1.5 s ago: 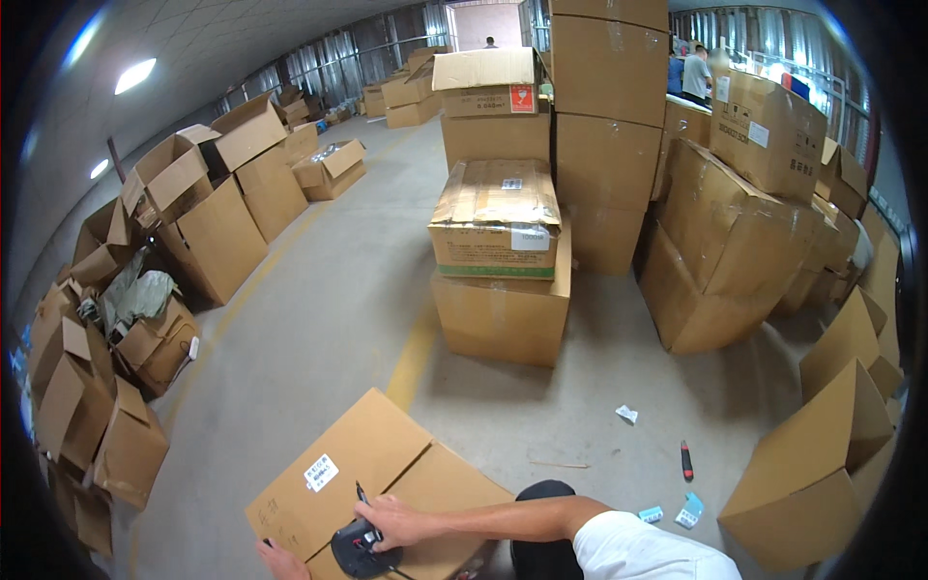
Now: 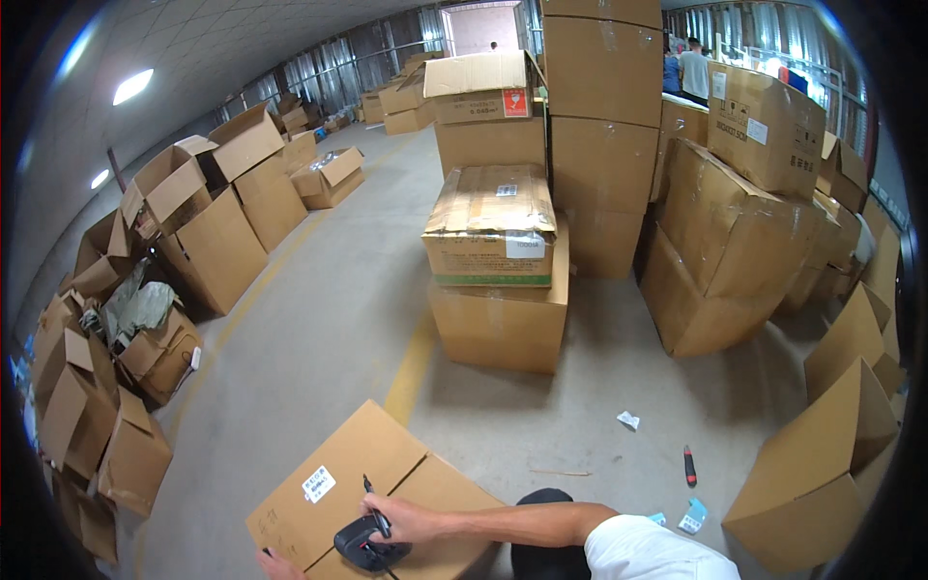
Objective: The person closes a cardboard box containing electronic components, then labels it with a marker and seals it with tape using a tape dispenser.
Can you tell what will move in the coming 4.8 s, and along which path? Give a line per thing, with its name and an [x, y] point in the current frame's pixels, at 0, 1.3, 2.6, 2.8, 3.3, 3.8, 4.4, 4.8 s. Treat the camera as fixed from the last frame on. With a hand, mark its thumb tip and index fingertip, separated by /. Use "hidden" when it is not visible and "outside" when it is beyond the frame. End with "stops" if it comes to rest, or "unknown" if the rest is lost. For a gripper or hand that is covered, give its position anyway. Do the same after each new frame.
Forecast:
black instrument panel with wires: [368, 544] [384, 502] [386, 498] [386, 498] [388, 498] [386, 483] [396, 458] [392, 469]
black marker pen: [376, 507] [401, 464] [400, 463] [400, 463] [403, 462] [412, 450] [428, 433] [427, 445]
small black marker cap: [267, 552] [266, 559] [267, 554] [267, 555] [267, 556] [263, 563] [266, 560] [258, 574]
left hand: [273, 547]/[272, 551] [270, 557]/[260, 555] [273, 549]/[269, 551] [271, 550]/[267, 552] [272, 552]/[267, 553] [268, 559]/[264, 560] [271, 556]/[264, 556] [264, 570]/[258, 569]
right hand: [375, 537]/[368, 517] [387, 491]/[389, 468] [387, 486]/[391, 464] [387, 487]/[392, 465] [388, 487]/[394, 465] [391, 470]/[401, 450] [402, 443]/[415, 426] [398, 455]/[413, 437]

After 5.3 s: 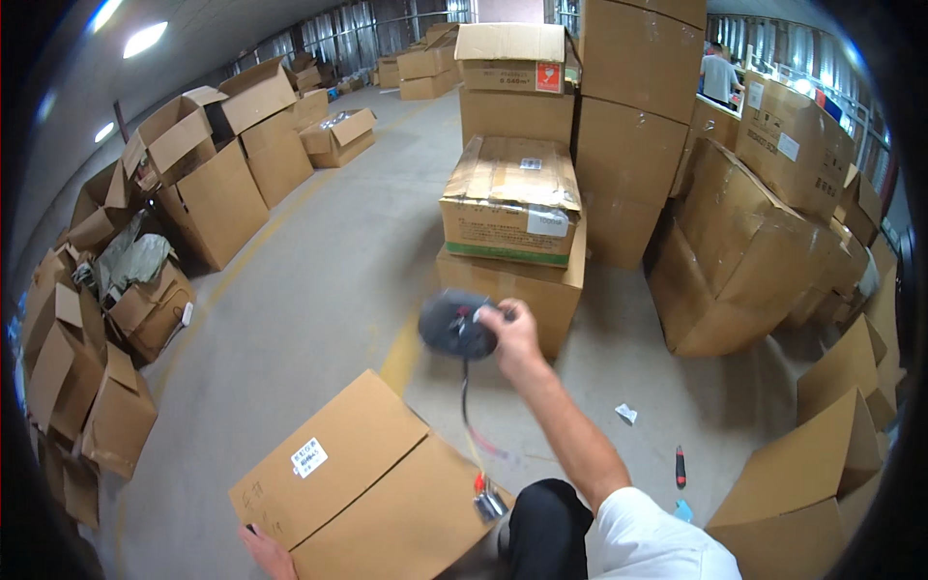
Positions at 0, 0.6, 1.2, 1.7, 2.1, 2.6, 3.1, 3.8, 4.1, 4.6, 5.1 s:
black instrument panel with wires: [458, 325] [518, 168] [515, 195] stops
black marker pen: [509, 313] [540, 172] [424, 309] [372, 469] [266, 537] [242, 548] [341, 560] outside outside outside [242, 566]
small black marker cap: [251, 529] [253, 515] [254, 508] [253, 516] [280, 524] [264, 532] stops
left hand: [258, 526]/[253, 525] [257, 511]/[249, 508] [256, 511]/[247, 512] [258, 515]/[248, 514] [287, 528]/[278, 522] [267, 535]/[263, 527] [256, 526]/[257, 519] [253, 526]/[264, 523] [253, 527]/[265, 524] [254, 524]/[263, 519] [246, 522]/[256, 521]
right hand: [482, 314]/[497, 306] [519, 163]/[542, 161] [427, 301]/[428, 291] [387, 437]/[387, 438] [279, 507]/[288, 515] [262, 513]/[269, 517] [356, 540]/[356, 535] outside outside [280, 575]/[280, 570] [257, 545]/[257, 537]

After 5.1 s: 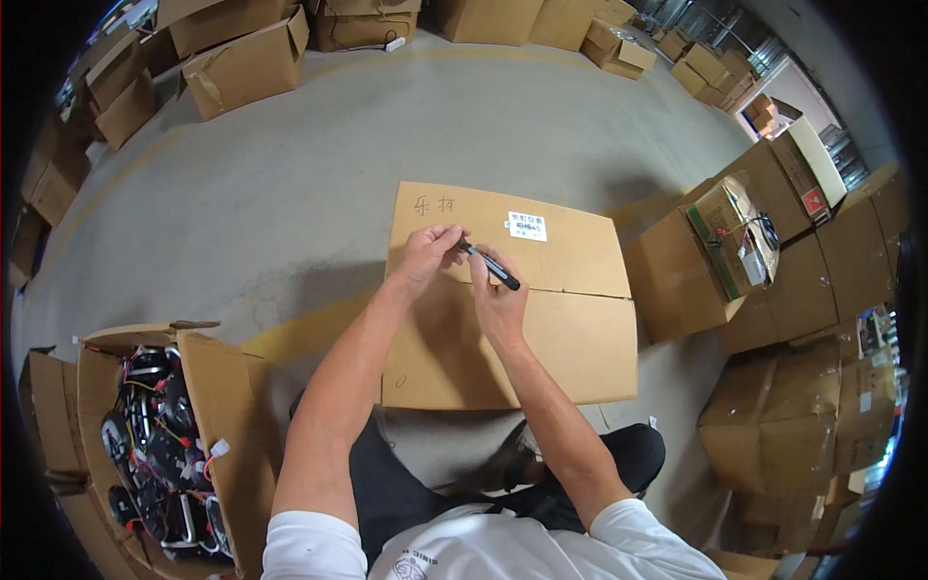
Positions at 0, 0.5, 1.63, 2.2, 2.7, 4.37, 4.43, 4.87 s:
black marker pen: [492, 267] [492, 262] [580, 481] [627, 493] hidden hidden hidden hidden
left hand: [457, 226]/[466, 234] [466, 225]/[462, 251] [498, 316]/[491, 277] [495, 323]/[510, 281] [505, 369]/[515, 321] [826, 490]/[809, 483] [816, 491]/[799, 487] [830, 412]/[805, 416]
right hand: [476, 258]/[476, 250] [486, 267]/[483, 260] [579, 488]/[581, 486] [650, 416]/[659, 406] [617, 382]/[615, 347] unknown

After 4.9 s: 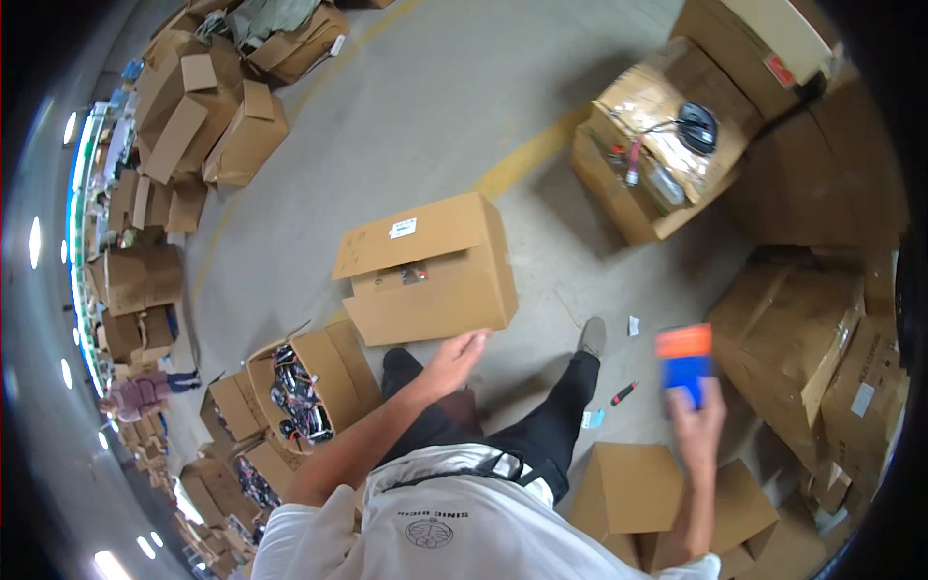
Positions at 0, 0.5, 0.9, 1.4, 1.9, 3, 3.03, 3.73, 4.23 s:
blue and orange tape dispenser: [684, 362] [338, 347] [363, 293] [382, 228] [391, 240] [432, 382] [434, 384] [395, 381] [342, 342]
left hand: [485, 343]/[489, 336] [320, 338]/[340, 335] [346, 273]/[352, 276] [396, 201]/[394, 201] [392, 301]/[381, 284] [410, 350]/[400, 316] [409, 349]/[400, 316] [368, 373]/[383, 379] [323, 341]/[328, 342]
right hand: [678, 395]/[686, 384] [338, 367]/[353, 352] [361, 313]/[375, 301] [377, 231]/[384, 239] [386, 241]/[391, 251] [424, 387]/[427, 390] [425, 388]/[428, 392] [390, 379]/[401, 386] [343, 350]/[354, 337]

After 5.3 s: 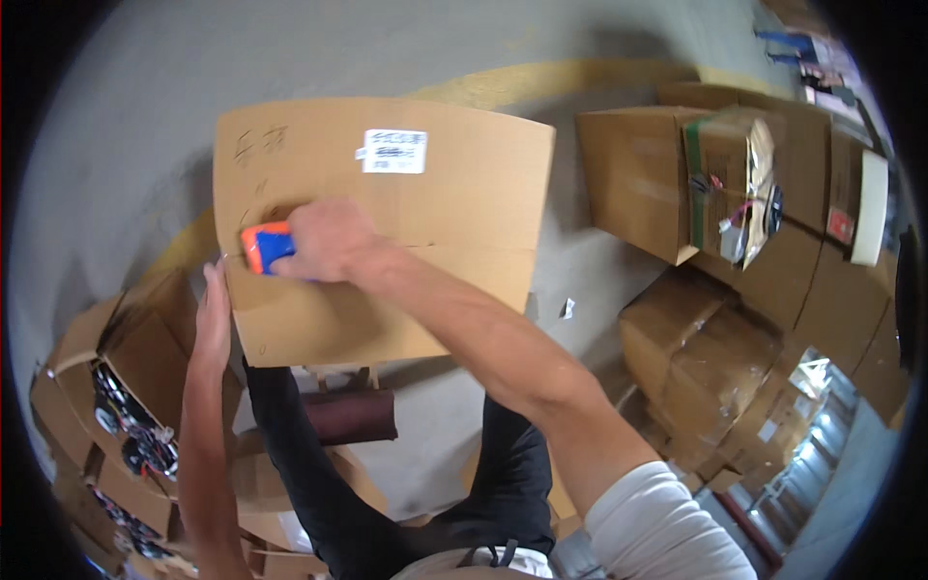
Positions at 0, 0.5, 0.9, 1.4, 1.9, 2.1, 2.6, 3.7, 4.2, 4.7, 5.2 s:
cardboard box with white label and handwriting: [380, 236] [380, 236] [380, 236] [380, 236] [380, 236] [380, 236] [380, 236] [380, 236] [380, 236] [380, 236] [349, 223]
blue and orange tape dispenser: [276, 248] [577, 246] [559, 274] [308, 350] [294, 149] [395, 161] [537, 189] [488, 363] [476, 398] [558, 512] [546, 223]
left hand: [219, 262]/[238, 253] [542, 280]/[544, 252] [544, 282]/[534, 280] [260, 321]/[264, 326] [241, 165]/[253, 168] [207, 188]/[206, 187] [538, 201]/[545, 156] [478, 67]/[465, 55] [467, 353]/[456, 322] [352, 391]/[327, 356] [226, 344]/[233, 335]
right hand: [294, 277]/[325, 253] [579, 262]/[590, 253] [570, 281]/[579, 290] [318, 360]/[337, 323] [286, 161]/[326, 148] [429, 171]/[453, 162] [536, 205]/[552, 211] [490, 375]/[488, 372] [485, 394]/[474, 409] [548, 538]/[549, 532] [534, 265]/[550, 256]

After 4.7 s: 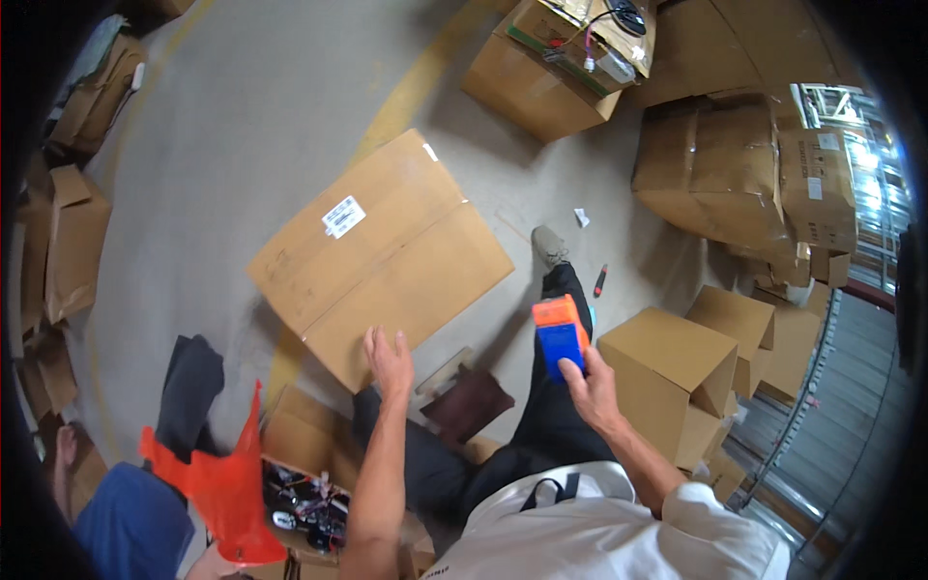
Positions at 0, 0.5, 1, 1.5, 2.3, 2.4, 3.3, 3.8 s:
cardboard box with white label and handwriting: [380, 261] [373, 262] [383, 260] [383, 257] [468, 156] [494, 146] stops
blue and orange tape dispenser: [560, 336] [420, 181] [355, 128] [344, 141] [507, 98] [563, 151] [633, 369] [604, 370]
left hand: [403, 336]/[382, 327] [332, 370]/[338, 368] [341, 366]/[349, 354] [354, 355]/[365, 341] [470, 250]/[478, 249] [465, 255]/[470, 251] [435, 463]/[410, 453] [463, 479]/[453, 471]
right hand: [562, 360]/[568, 358] [435, 203]/[437, 193] [368, 142]/[371, 134] [357, 150]/[364, 141] [513, 123]/[517, 112] [559, 175]/[562, 164] [621, 379]/[627, 377] [606, 396]/[607, 389]

